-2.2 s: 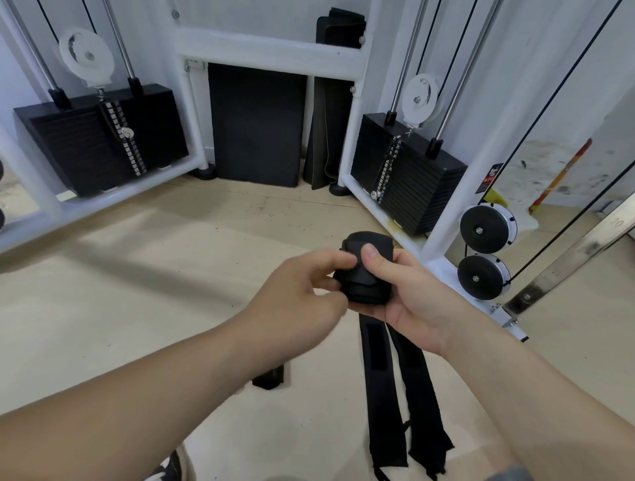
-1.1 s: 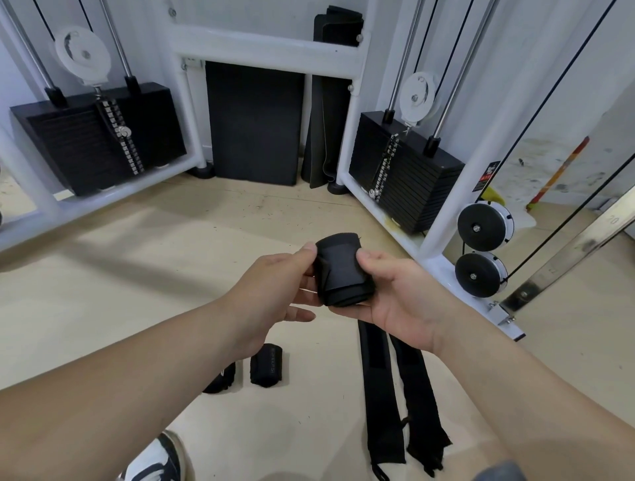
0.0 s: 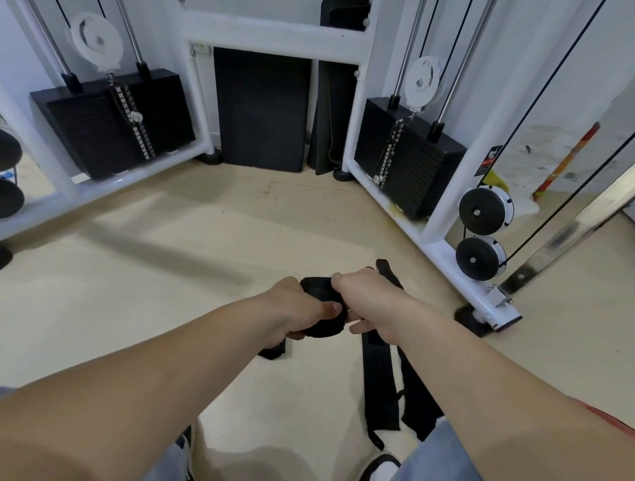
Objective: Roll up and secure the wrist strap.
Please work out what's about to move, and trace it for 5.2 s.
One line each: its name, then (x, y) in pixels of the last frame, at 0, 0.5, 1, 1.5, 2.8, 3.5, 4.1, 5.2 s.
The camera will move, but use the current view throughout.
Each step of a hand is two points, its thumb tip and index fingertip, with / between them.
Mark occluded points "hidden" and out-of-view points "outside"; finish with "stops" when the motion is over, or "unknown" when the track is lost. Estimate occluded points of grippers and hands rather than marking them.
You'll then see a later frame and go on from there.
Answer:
black wrist strap with yellow lettering: (322, 305) (309, 315) (296, 333) (299, 340) stops
black wrist strap with yellow lettering: (378, 367) (378, 367) (378, 367) (373, 340) (352, 310) (320, 312) (344, 299) (369, 276)
left hand: (341, 305)/(320, 305) (326, 328)/(318, 320) (289, 350)/(291, 343) (337, 368)/(341, 362) (318, 276)/(337, 320) (307, 244)/(316, 246) (339, 302)/(353, 293) (338, 266)/(371, 256)
right hand: (337, 284)/(332, 295) (303, 311)/(314, 312) (304, 322)/(305, 335) (369, 362)/(375, 364) (354, 271)/(354, 277) (338, 232)/(314, 251) (379, 223)/(362, 233) (369, 242)/(356, 252)

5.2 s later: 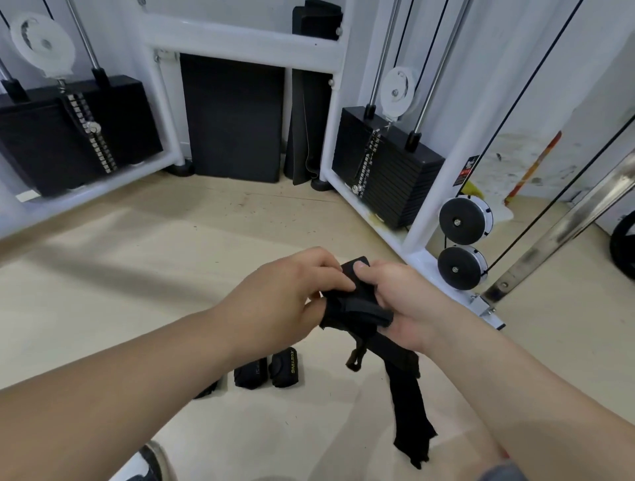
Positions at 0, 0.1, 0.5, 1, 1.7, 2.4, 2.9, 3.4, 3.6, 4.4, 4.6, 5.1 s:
black wrist strap with yellow lettering: (357, 307) (358, 311) (322, 295) (335, 329) (319, 326) (321, 340) (335, 323) (321, 337) (325, 338) (336, 336) (318, 334) (320, 330)
left hand: (322, 298)/(359, 286) (321, 282)/(351, 280) (318, 270)/(326, 273) (310, 278)/(303, 286) (295, 269)/(308, 276) (314, 271)/(326, 282) (324, 268)/(334, 276) (313, 267)/(333, 241) (311, 265)/(340, 249) (323, 270)/(338, 280) (317, 268)/(332, 273) (315, 259)/(335, 273)
right hand: (355, 266)/(342, 278) (369, 257)/(348, 276) (367, 302)/(341, 272) (332, 281)/(327, 279) (347, 256)/(324, 248) (337, 265)/(333, 262) (341, 267)/(331, 255) (338, 268)/(336, 251) (345, 249)/(325, 263) (338, 275)/(330, 267) (336, 279)/(326, 259) (340, 278)/(330, 266)

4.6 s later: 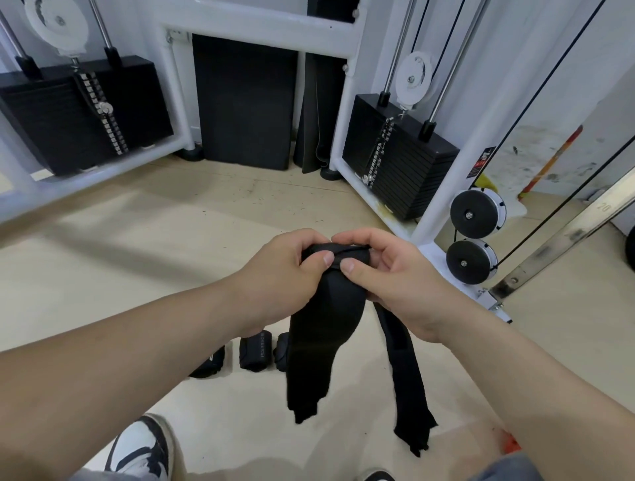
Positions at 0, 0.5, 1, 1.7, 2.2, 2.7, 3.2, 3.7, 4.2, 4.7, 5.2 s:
black wrist strap with yellow lettering: (325, 317) (327, 313) (327, 305) (329, 304) (321, 302) (338, 297) (331, 300) (329, 299) (323, 301) (329, 312) (331, 294)
left hand: (327, 252)/(341, 257) (325, 243)/(345, 258) (325, 247)/(334, 252) (335, 237)/(349, 259) (335, 251)/(336, 241) (339, 226)/(344, 238) (336, 242)/(344, 240) (336, 250)/(351, 255) (339, 255)/(343, 240) (340, 239)/(344, 261) (346, 249)/(343, 233)
right hand: (346, 264)/(336, 243) (349, 263)/(340, 250) (348, 246)/(335, 235) (347, 261)/(336, 246) (349, 230)/(328, 255) (347, 238)/(338, 239) (346, 227)/(323, 243) (340, 253)/(336, 238) (352, 230)/(320, 252) (337, 280)/(344, 252) (354, 223)/(310, 246)

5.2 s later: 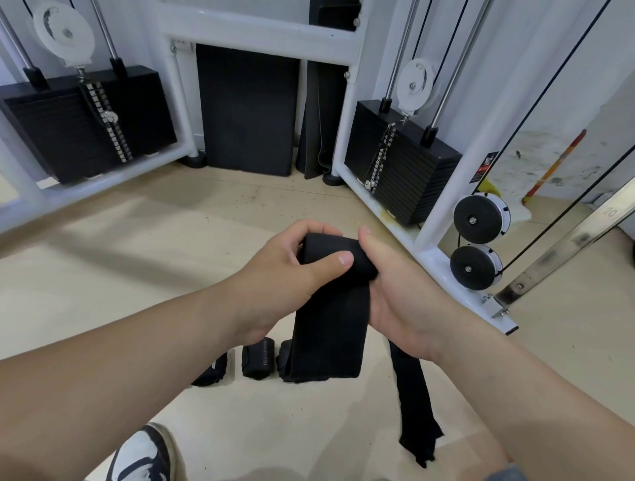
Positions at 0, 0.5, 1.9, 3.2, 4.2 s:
black wrist strap with yellow lettering: (333, 303) (327, 306) (334, 281) (351, 262) (351, 257)
left hand: (348, 257)/(345, 241) (344, 264)/(349, 241) (348, 263)/(338, 255) (325, 266)/(314, 278) (324, 251)/(324, 265)
right hand: (356, 231)/(312, 254) (351, 235)/(322, 260) (350, 251)/(342, 252) (354, 247)/(339, 252) (339, 245)/(340, 243)

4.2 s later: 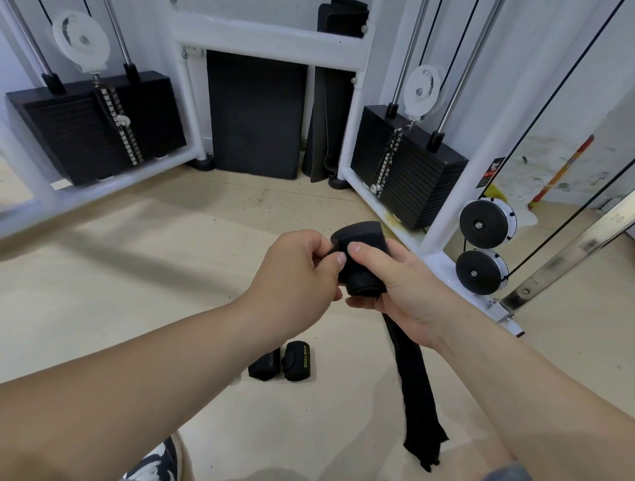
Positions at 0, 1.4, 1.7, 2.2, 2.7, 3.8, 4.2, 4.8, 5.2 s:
black wrist strap with yellow lettering: (360, 260) (357, 278) (350, 293) (316, 339) (268, 391) (242, 395) stops
black wrist strap with small white logo: (417, 392) (417, 392) (417, 392) (417, 392) (417, 392) (417, 392) (395, 339) (358, 330) (366, 332)
left hand: (333, 253)/(333, 268) (318, 277)/(323, 264) (310, 300)/(320, 282) (341, 363)/(324, 355) (285, 406)/(265, 399) (307, 388)/(312, 391) (350, 397)/(354, 402) (320, 364)/(319, 374) (335, 298)/(341, 318)
right hand: (348, 248)/(348, 246) (346, 267)/(347, 268) (337, 284)/(341, 279) (307, 326)/(302, 340) (280, 393)/(282, 404) (380, 396)/(389, 392) (409, 401)/(430, 409) (346, 380)/(345, 370) (369, 300)/(356, 297)

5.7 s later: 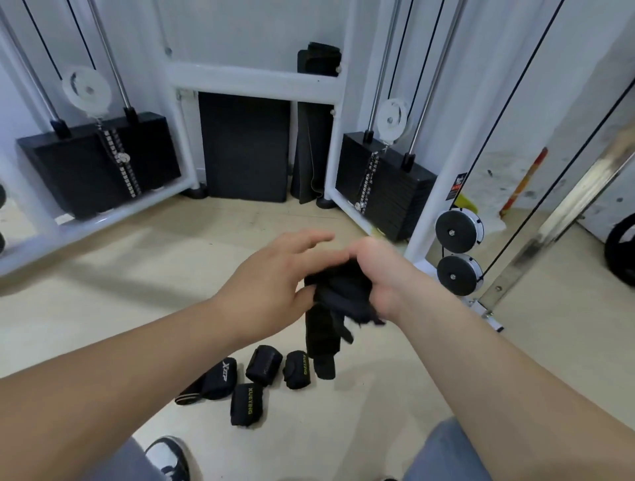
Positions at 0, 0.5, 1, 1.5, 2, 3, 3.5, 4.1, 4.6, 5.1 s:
black wrist strap with small white logo: (337, 303) (287, 316) (314, 298) (309, 313) (301, 308) (312, 302) (309, 307) (297, 313) (302, 302) (297, 311)
left hand: (318, 282)/(348, 255) (288, 246)/(299, 250) (309, 265)/(323, 266) (306, 258)/(317, 260) (296, 262)/(306, 265) (304, 251)/(324, 245) (300, 268)/(308, 263) (301, 266)/(302, 251) (297, 251)/(291, 245) (293, 259)/(297, 260)
right hand: (339, 266)/(327, 271) (334, 274)/(315, 273) (318, 272)/(308, 276) (318, 250)/(310, 269) (316, 270)/(306, 276) (325, 249)/(312, 250) (311, 268)/(303, 264) (307, 263)/(301, 262) (315, 258)/(305, 252) (306, 268)/(301, 253)

